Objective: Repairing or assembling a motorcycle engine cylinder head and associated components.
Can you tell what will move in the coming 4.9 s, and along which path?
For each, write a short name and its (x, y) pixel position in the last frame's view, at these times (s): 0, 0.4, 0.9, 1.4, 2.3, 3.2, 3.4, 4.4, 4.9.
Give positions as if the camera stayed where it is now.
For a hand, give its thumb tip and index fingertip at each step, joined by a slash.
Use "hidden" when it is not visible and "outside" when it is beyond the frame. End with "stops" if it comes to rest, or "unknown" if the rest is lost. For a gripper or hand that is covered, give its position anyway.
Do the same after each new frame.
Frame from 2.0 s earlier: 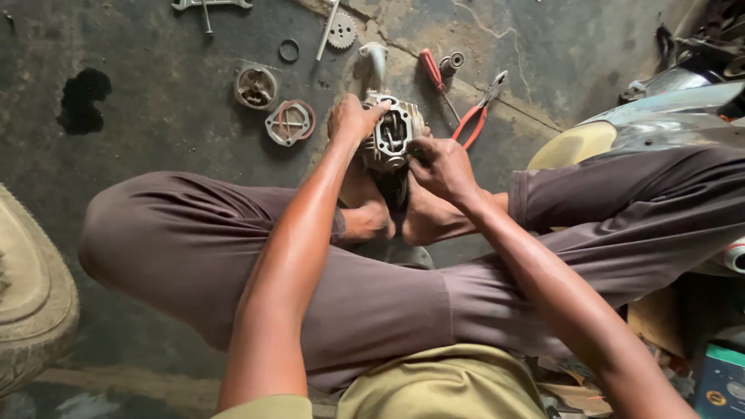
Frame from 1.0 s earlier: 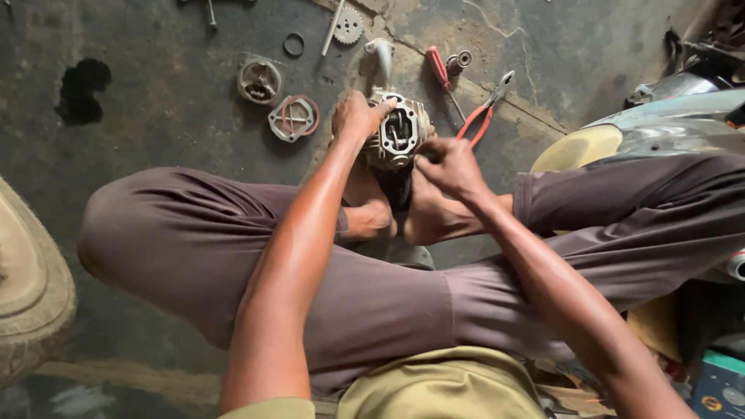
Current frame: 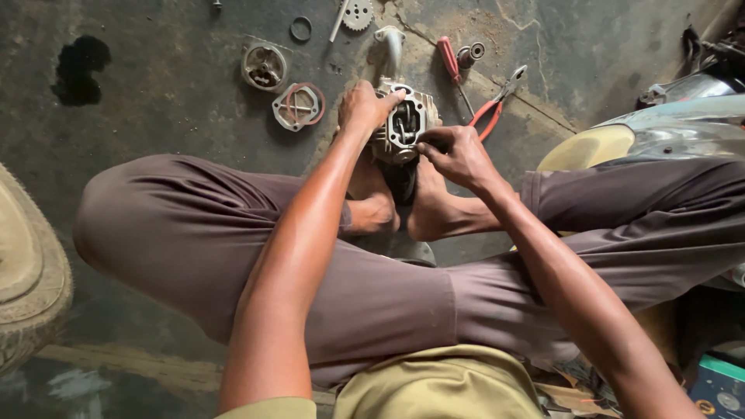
small green-handled scraping tool: hidden hidden (435, 146) (430, 147) (416, 148) (421, 152) (417, 151) (416, 147) (411, 151)
left hand: (404, 95)/(371, 96) (403, 96)/(371, 92) (412, 93)/(387, 89) (404, 108)/(383, 86) stops
right hand: (422, 146)/(421, 138) (427, 146)/(427, 140) (424, 152)/(425, 141) (417, 151)/(420, 141) (404, 151)/(403, 142) (408, 153)/(406, 145) (404, 152)/(402, 144) stops

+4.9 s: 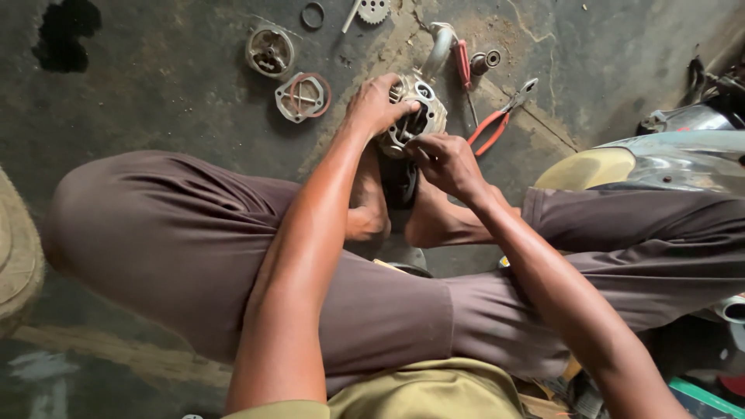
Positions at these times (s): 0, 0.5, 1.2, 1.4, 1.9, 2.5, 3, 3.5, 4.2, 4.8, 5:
small green-handled scraping tool: (424, 152) (435, 153) hidden hidden hidden hidden hidden hidden hidden (416, 124) (416, 125)
left hand: (416, 105)/(400, 79) (415, 106)/(399, 79) (416, 106)/(398, 77) (415, 106)/(400, 77) (416, 106)/(401, 78) (417, 106)/(401, 77) (417, 107)/(402, 80) (418, 106)/(402, 78) (417, 108)/(401, 79) (412, 90)/(399, 87) (413, 94)/(398, 85)
right hand: (413, 150)/(409, 145) (423, 150)/(419, 145) (412, 150)/(411, 145) (410, 149)/(409, 142) (407, 149)/(401, 144) (405, 148)/(402, 140) (407, 148)/(408, 148) (399, 148)/(395, 139) (397, 140)/(396, 134) (405, 124)/(405, 115) (404, 139)/(400, 129)

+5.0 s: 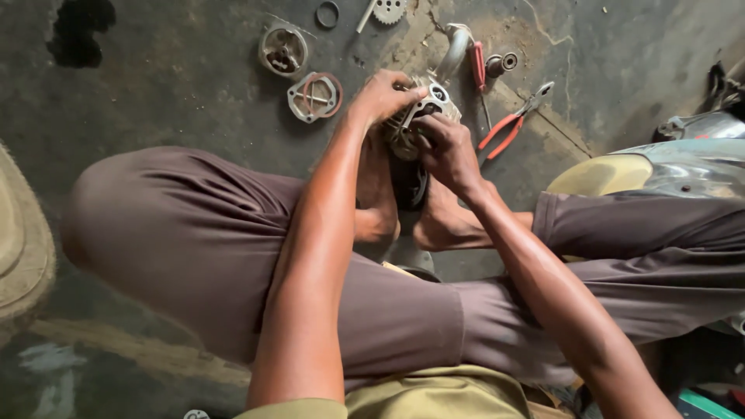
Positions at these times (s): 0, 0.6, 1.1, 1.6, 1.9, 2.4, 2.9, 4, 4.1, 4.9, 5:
small green-handled scraping tool: (430, 123) (431, 125) (435, 121) (438, 119) (440, 117) (440, 118) hidden (453, 114) (452, 111) (457, 106) (455, 106)
left hand: (426, 91)/(411, 82) (424, 91)/(409, 82) (424, 90)/(409, 83) (424, 92)/(407, 84) (422, 91)/(408, 84) (422, 92)/(409, 85) (414, 85)/(412, 85) (417, 84)/(411, 80) (416, 85)/(411, 81) (411, 79)/(406, 81) (411, 78)/(406, 83)
right hand: (417, 137)/(414, 127) (419, 127)/(419, 115) (425, 124)/(427, 112) (427, 116)/(428, 110) (429, 116)/(430, 106) (427, 115)/(429, 106) (430, 117)/(435, 109) (442, 106)/(446, 100) (439, 108)/(443, 101) (441, 99)/(445, 93) (440, 100)/(445, 95)

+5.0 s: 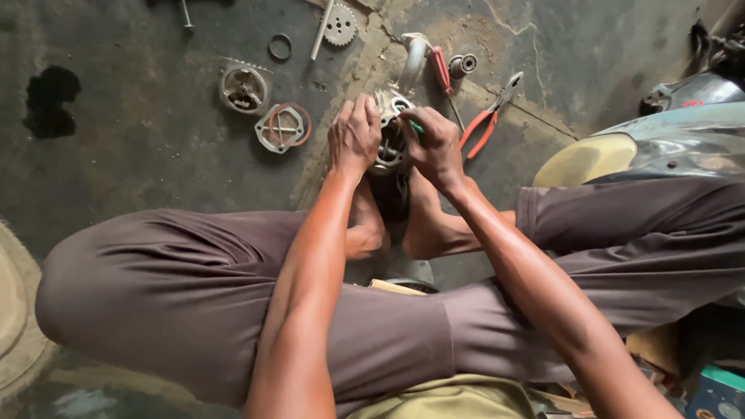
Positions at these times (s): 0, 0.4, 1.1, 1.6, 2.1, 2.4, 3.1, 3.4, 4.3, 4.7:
right hand: (400, 122)/(404, 116) (402, 122)/(406, 114) (409, 127)/(411, 120) (411, 131)/(415, 124) (406, 132)/(408, 125) (405, 131)/(406, 123) (397, 127)/(399, 120) (399, 128)/(398, 121) (390, 128)/(388, 122) (382, 133)/(382, 126)

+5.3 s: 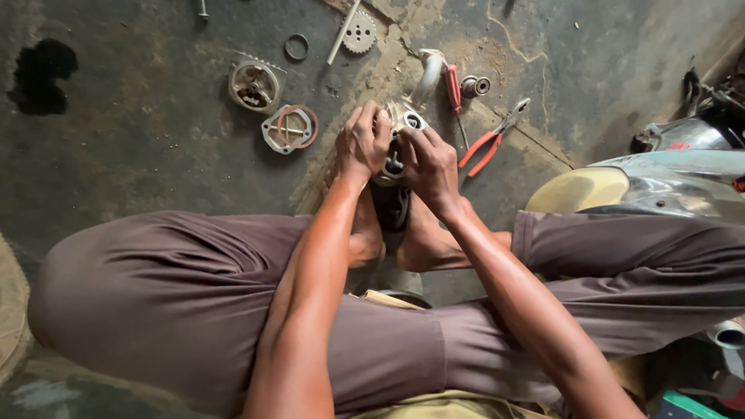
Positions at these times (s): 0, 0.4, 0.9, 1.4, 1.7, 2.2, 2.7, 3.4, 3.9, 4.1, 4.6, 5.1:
right hand: (403, 140)/(402, 133) (396, 151)/(392, 141) (397, 151)/(394, 142) (405, 152)/(402, 144) (395, 159)/(390, 149) (405, 153)/(401, 143) (395, 161)/(393, 152) (408, 143)/(411, 135) (401, 145)/(402, 141) (410, 141)/(411, 136) stops

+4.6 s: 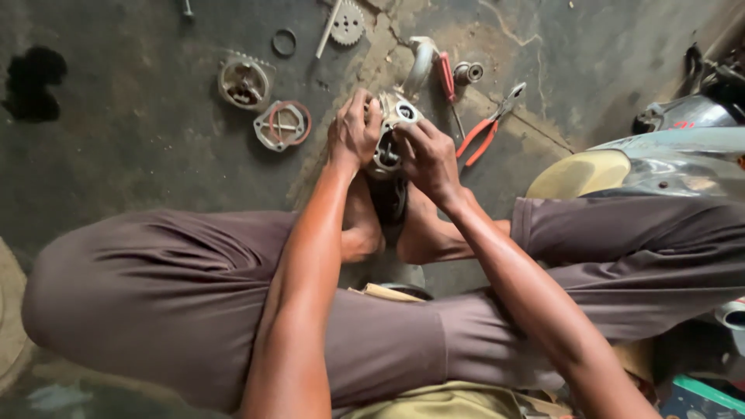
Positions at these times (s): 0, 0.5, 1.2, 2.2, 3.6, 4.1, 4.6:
right hand: (399, 137)/(397, 128) (400, 133)/(400, 128) (399, 138)/(397, 131) (395, 136)/(393, 129) (394, 160)/(383, 153) (396, 152)/(394, 130) (384, 154)/(383, 150)

